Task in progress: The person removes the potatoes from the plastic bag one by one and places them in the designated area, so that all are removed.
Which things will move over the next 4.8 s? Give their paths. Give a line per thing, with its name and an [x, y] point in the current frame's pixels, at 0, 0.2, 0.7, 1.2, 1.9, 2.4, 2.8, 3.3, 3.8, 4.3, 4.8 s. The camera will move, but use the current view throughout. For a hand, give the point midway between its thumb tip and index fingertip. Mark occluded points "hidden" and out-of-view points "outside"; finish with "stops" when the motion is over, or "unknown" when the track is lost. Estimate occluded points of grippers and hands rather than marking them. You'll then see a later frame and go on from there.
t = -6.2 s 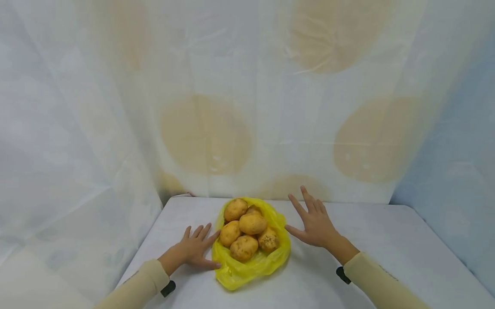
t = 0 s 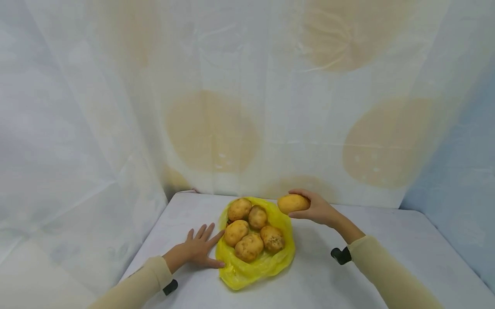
smooth oval yellow potato: [294, 204] [299, 205] [306, 210] [309, 210] [308, 215] [309, 216] [309, 217] [309, 218] stops
right hand: [289, 203] [294, 204] [302, 209] [305, 210] [305, 212] [305, 215] [305, 215] [306, 216] [307, 217] [310, 212] [324, 201]

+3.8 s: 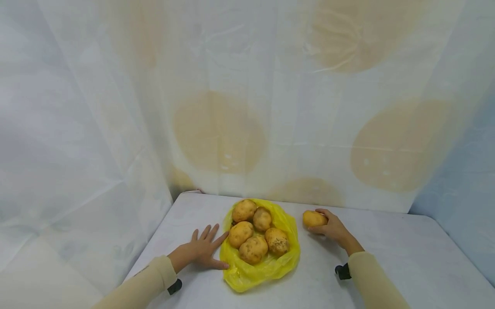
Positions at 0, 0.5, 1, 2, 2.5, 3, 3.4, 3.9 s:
right hand: [312, 219] [315, 215] [330, 204] [347, 210] [334, 206] [308, 198] [289, 198] [266, 203]

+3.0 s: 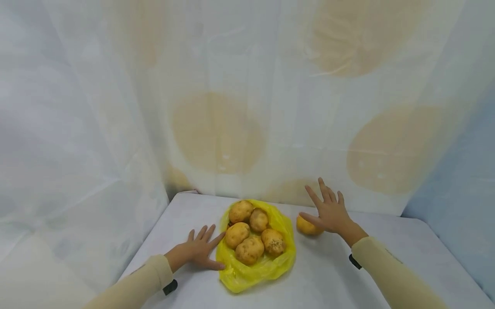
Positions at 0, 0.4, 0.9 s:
right hand: [304, 200] [285, 199] [263, 204]

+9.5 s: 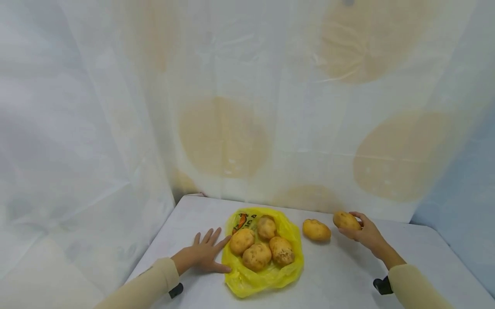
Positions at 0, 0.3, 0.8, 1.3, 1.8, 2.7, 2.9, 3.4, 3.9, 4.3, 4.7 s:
oval potato with brown spots: [347, 222] [347, 229] [346, 233] stops
right hand: [346, 220] [347, 227] [345, 230] [346, 230] [344, 229] [351, 224] [362, 219] [370, 223] [361, 216] [345, 217] [335, 219]

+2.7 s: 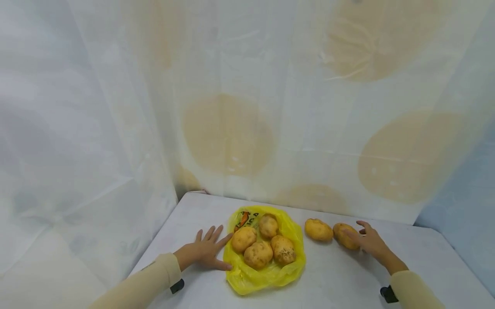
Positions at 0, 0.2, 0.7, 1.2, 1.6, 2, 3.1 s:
right hand: [353, 225] [365, 220] [374, 224] [364, 217] [348, 217] [338, 219] [295, 236]

